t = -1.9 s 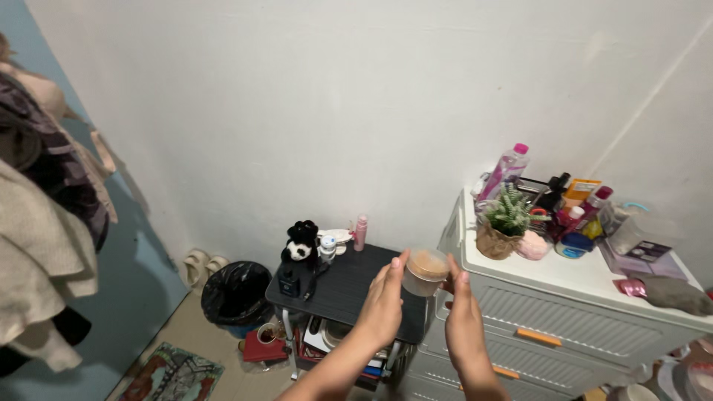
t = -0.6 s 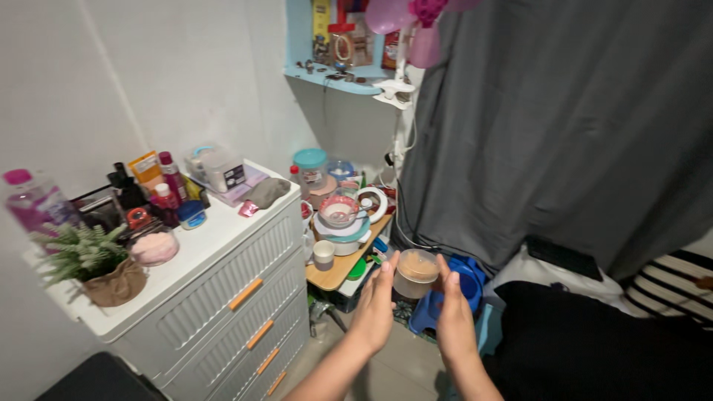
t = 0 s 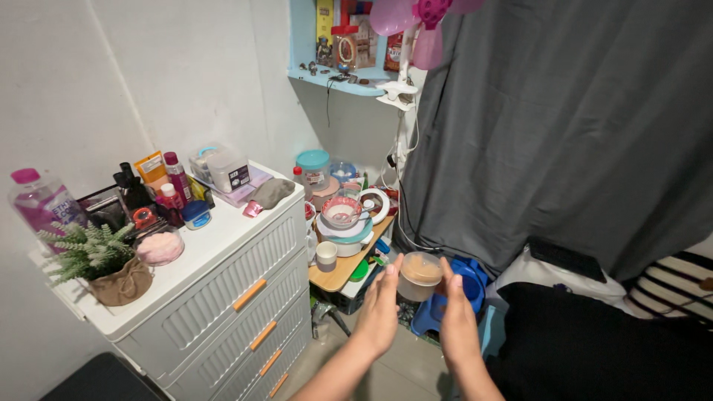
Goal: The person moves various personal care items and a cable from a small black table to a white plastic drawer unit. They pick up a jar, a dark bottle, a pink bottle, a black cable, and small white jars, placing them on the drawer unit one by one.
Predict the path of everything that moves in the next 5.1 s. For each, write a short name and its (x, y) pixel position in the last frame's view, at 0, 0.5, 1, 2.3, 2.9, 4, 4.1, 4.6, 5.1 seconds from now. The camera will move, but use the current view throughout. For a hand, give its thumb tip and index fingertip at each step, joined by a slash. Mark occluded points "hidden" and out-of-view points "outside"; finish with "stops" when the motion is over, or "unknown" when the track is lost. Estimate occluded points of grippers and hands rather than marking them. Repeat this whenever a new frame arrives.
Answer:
small clear jar with beige contents: (420, 276) (402, 251) (408, 197) (288, 177) (213, 204) (214, 191) (214, 192) (220, 194) (220, 194)
left hand: (389, 267)/(400, 255) (375, 244)/(384, 238) (384, 191)/(393, 189) (268, 181)/(272, 177) (189, 208)/(195, 207) (216, 201)/(210, 196) (214, 204)/(212, 203) (218, 205)/(214, 201) (304, 176)/(296, 177)
right hand: (460, 278)/(443, 261) (437, 250)/(422, 239) (436, 198)/(423, 194) (315, 171)/(301, 173) (236, 189)/(225, 194) (236, 185)/(229, 194) (237, 184)/(229, 191) (240, 187)/(232, 190) (331, 168)/(326, 170)

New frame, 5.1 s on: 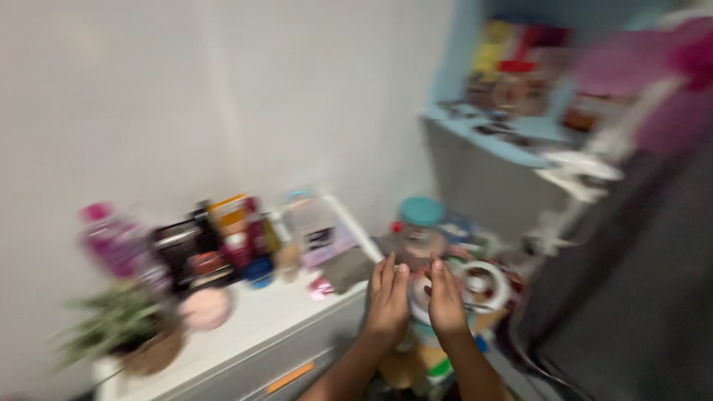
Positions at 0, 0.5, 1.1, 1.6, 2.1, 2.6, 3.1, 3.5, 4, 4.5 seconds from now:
left hand: (400, 273)/(391, 260) (544, 313)/(532, 293) (445, 283)/(432, 267) (290, 294)/(280, 278) (260, 316)/(249, 299) (242, 352)/(233, 329) outside outside unknown
right hand: (441, 267)/(434, 259) (599, 329)/(585, 315) (495, 281)/(483, 268) (352, 265)/(340, 254) (326, 280)/(316, 266) (317, 305)/(305, 292) (249, 375)/(246, 349) outside outside outside

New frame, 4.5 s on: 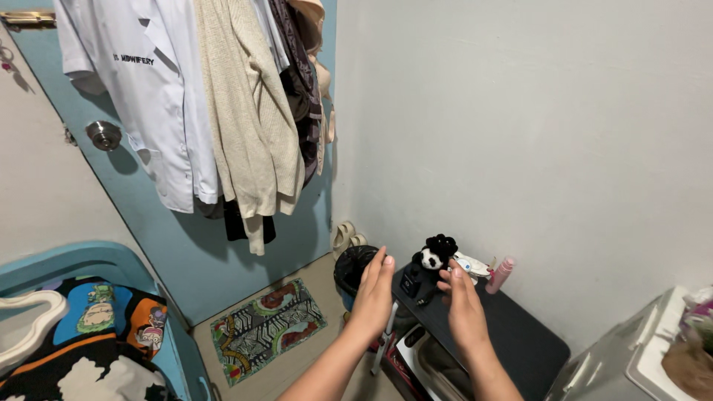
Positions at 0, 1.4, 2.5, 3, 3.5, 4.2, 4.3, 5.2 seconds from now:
left hand: (385, 259)/(382, 249) (407, 187)/(404, 189) (448, 182)/(450, 187) (468, 201)/(470, 206) (435, 187)/(436, 193) (403, 221)/(404, 227) (399, 229)/(401, 235) (395, 270)/(399, 259)
right hand: (460, 272)/(450, 263) (467, 202)/(459, 201) (495, 214)/(494, 216) (511, 233)/(513, 238) (476, 205)/(477, 211) (440, 241)/(439, 244) (434, 246)/(434, 249) (399, 278)/(409, 272)

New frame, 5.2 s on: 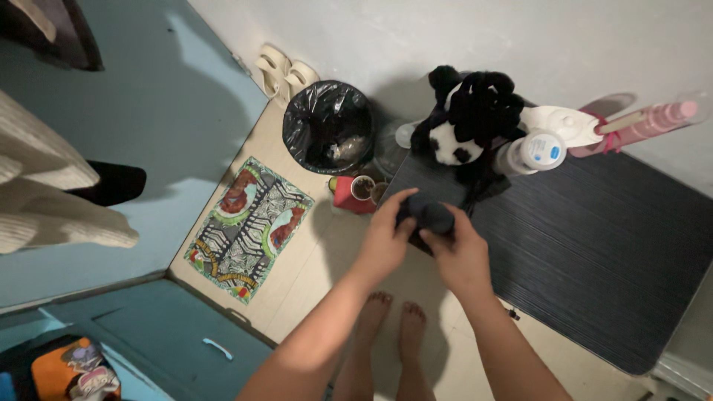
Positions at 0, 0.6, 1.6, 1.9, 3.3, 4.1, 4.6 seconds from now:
dark blue perfume bottle: (424, 218) (502, 180) hidden hidden hidden hidden hidden
left hand: (411, 222)/(412, 190) (510, 202)/(523, 139) unknown
right hand: (425, 233)/(441, 206) (539, 224)/(575, 170) unknown

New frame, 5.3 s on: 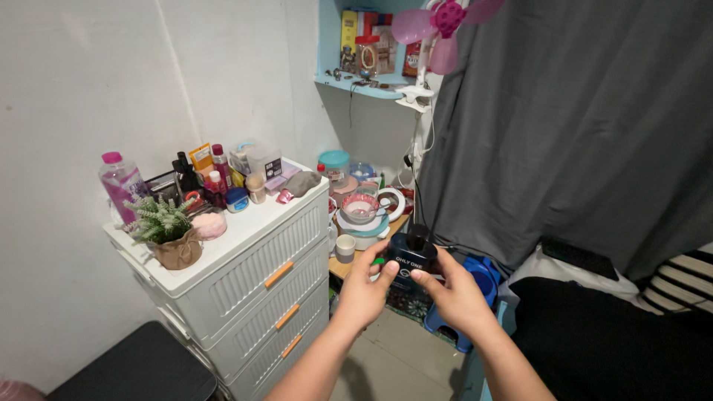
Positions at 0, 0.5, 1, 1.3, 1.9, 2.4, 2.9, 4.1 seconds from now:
dark blue perfume bottle: (410, 261) (394, 246) (396, 190) (400, 172) (397, 166) (299, 176) (227, 202) (232, 193)
left hand: (396, 266)/(389, 242) (381, 250)/(377, 229) (386, 192)/(381, 177) (392, 173)/(386, 161) (390, 167)/(383, 155) (292, 178)/(279, 166) (222, 206)/(202, 198) (237, 201)/(222, 197)
right hand: (413, 275)/(415, 246) (398, 259)/(402, 234) (401, 198)/(403, 181) (407, 183)/(408, 169) (403, 173)/(402, 158) (307, 181)/(300, 166) (237, 205)/(223, 189) (236, 201)/(242, 187)

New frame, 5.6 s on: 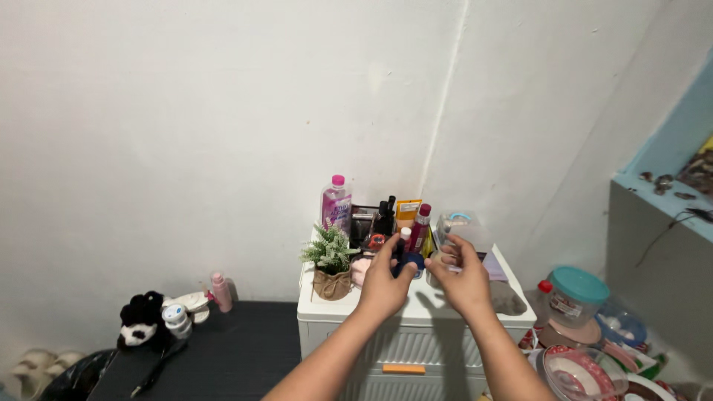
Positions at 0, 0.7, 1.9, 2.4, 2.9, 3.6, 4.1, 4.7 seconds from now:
left hand: (414, 266)/(395, 236) (422, 287)/(406, 250) (262, 339)/(249, 290) (58, 374)/(38, 330) outside (53, 351)/(20, 321) (73, 292)/(48, 268) (117, 246)/(106, 226)
right hand: (428, 263)/(449, 236) (438, 281)/(461, 253) (306, 331)/(337, 297) (132, 352)/(163, 306) (63, 361)/(94, 311) (125, 322)/(148, 280) (131, 274)/(152, 241) (160, 242)/(180, 220)

